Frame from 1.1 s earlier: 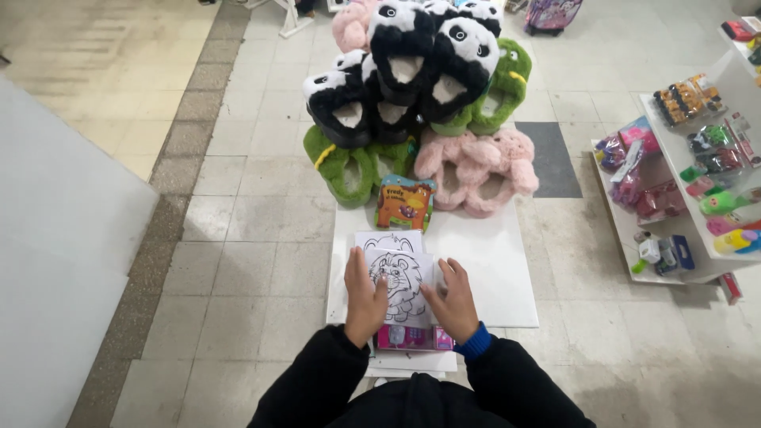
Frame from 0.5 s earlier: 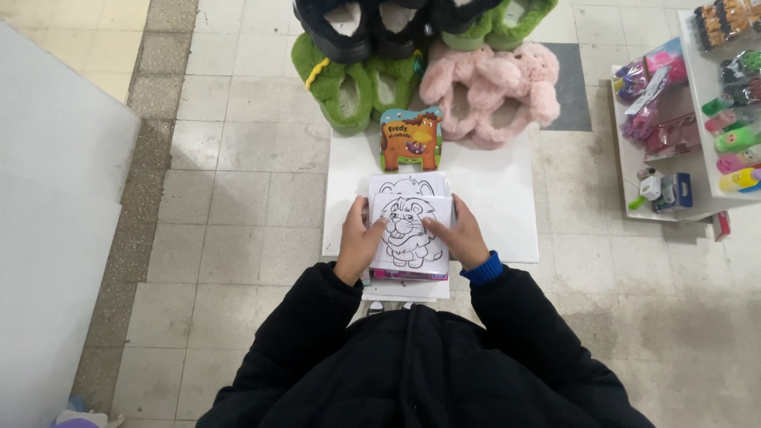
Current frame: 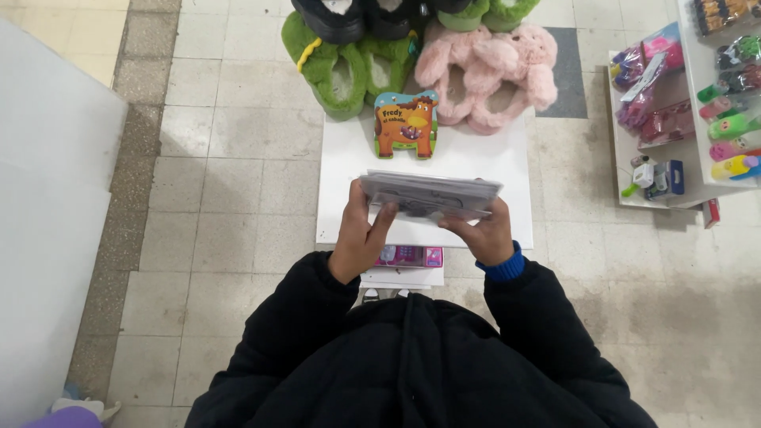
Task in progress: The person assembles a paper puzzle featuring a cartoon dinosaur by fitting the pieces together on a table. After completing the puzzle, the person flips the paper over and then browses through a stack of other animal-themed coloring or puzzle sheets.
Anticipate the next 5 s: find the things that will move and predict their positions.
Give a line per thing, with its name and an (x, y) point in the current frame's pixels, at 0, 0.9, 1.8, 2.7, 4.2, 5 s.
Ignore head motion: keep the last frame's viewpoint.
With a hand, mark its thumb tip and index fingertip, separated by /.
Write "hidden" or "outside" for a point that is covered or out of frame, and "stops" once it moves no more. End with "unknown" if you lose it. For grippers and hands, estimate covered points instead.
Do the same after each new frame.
stack of lion coloring sheets: (429, 197) (436, 194) (453, 198) stops
horse-shaped children's board book: (405, 124) (405, 124) (397, 118) (430, 199) (410, 213) (420, 191)
left hand: (395, 205)/(385, 187) (406, 208)/(392, 193) (381, 128)/(375, 122) (423, 231)/(403, 174) (413, 241)/(417, 183) (341, 197)/(382, 171)
right hand: (440, 223)/(449, 202) (437, 224)/(446, 208) (453, 214)/(486, 187) (430, 254)/(435, 200) (419, 263)/(437, 203) (493, 212)/(477, 199)

